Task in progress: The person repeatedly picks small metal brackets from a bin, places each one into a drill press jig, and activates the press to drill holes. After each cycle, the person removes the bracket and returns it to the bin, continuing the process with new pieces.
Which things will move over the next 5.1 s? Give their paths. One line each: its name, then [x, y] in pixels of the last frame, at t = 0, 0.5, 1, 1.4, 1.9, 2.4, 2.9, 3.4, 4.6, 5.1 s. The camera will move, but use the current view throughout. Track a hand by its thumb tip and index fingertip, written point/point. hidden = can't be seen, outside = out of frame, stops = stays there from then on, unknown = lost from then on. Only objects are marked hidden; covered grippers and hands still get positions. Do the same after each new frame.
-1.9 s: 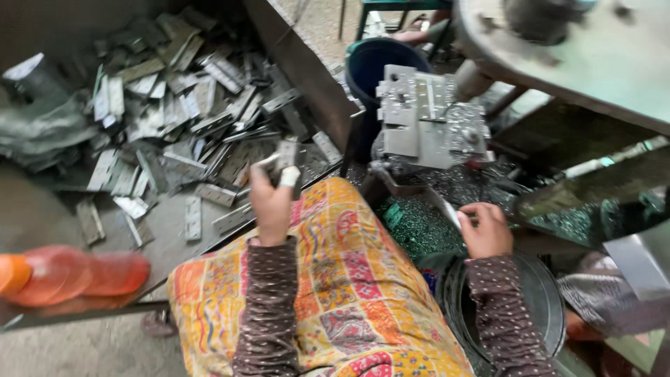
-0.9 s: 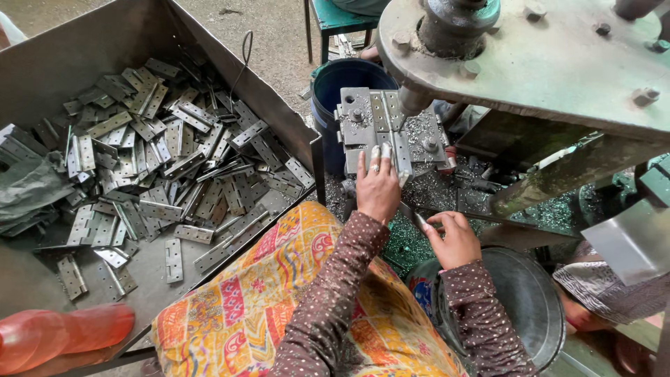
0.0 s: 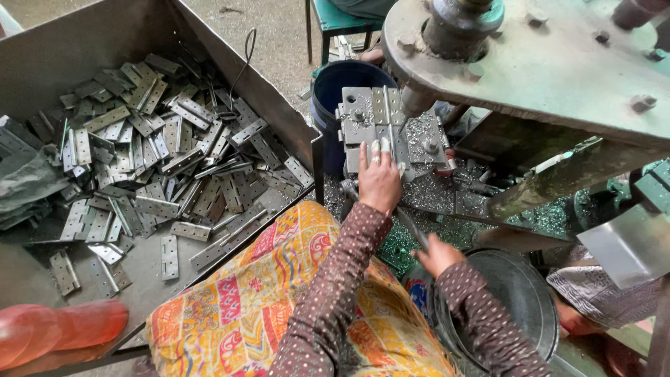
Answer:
metal press lever handle: [416, 232] [413, 237] [413, 241] [409, 243] [425, 223] [422, 224] [421, 226] [418, 227] [411, 239] [418, 233]
steel hinge bracket: [393, 145] [391, 134] [390, 122] [390, 113] [407, 171] [396, 131] [389, 149] [394, 142] [389, 121] [394, 112]
left hand: [392, 164]/[387, 150] [391, 157]/[385, 151] [391, 151]/[385, 152] [392, 139]/[386, 145] [402, 190]/[399, 173] [407, 155]/[402, 151] [388, 169]/[376, 148] [394, 164]/[387, 145] [391, 147]/[383, 142] [395, 144]/[387, 144]
right hand: [416, 252]/[432, 247] [410, 255]/[426, 253] [407, 260]/[420, 254] [408, 254]/[421, 252] [417, 234]/[432, 225] [416, 239]/[430, 231] [415, 238]/[429, 227] [413, 243]/[429, 234] [409, 254]/[421, 250] [416, 250]/[430, 249]

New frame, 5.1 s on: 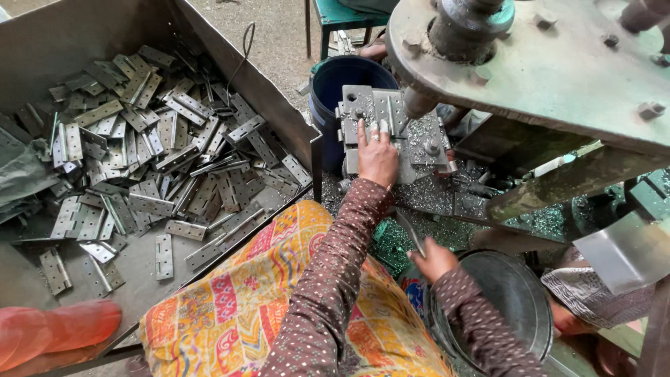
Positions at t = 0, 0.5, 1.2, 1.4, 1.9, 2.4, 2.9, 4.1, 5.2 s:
metal press lever handle: [414, 236] [423, 225] [418, 224] [416, 224] [415, 228] [415, 228] [406, 243] [411, 242] [417, 227]
steel hinge bracket: hidden hidden [171, 202] [162, 198] [351, 147] [395, 165] [390, 147] [390, 123] [414, 179]
left hand: [391, 147]/[384, 147] [312, 201]/[302, 185] [170, 220]/[168, 216] [171, 219]/[171, 215] [353, 167]/[348, 161] [398, 191]/[391, 167] [390, 173]/[383, 155] [387, 156]/[383, 155] [407, 192]/[407, 183]
right hand: [411, 253]/[425, 252] [418, 243]/[433, 239] [411, 245]/[425, 234] [408, 242]/[422, 234] [410, 245]/[428, 238] [410, 246]/[429, 239] [405, 256]/[416, 251] [406, 257]/[421, 251] [427, 230]/[437, 219]

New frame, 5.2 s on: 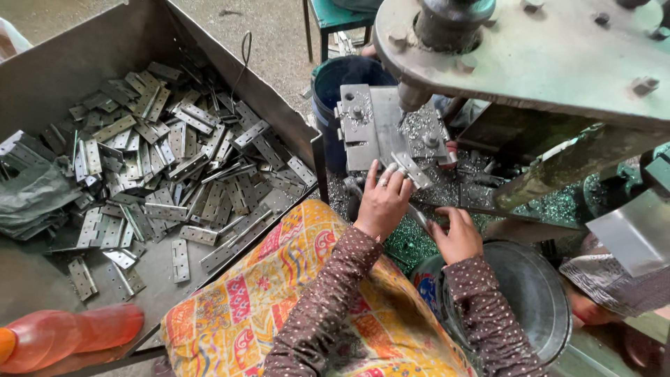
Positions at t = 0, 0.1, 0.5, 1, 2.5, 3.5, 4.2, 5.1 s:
steel hinge bracket: [411, 171] [407, 162] [365, 143] [396, 145] [392, 117] [390, 105] stops
left hand: [407, 183]/[406, 175] [411, 170]/[409, 166] [397, 160]/[386, 139] [397, 168]/[390, 154] [391, 146]/[386, 144] [327, 191]/[319, 176] [207, 208]/[205, 203] [220, 215]/[213, 212]
right hand: [430, 222]/[440, 210] [430, 222]/[440, 211] [431, 223]/[440, 214] [427, 222]/[437, 215] [419, 245]/[434, 243] [427, 233]/[441, 222] [429, 230]/[443, 213] [426, 232]/[438, 214]

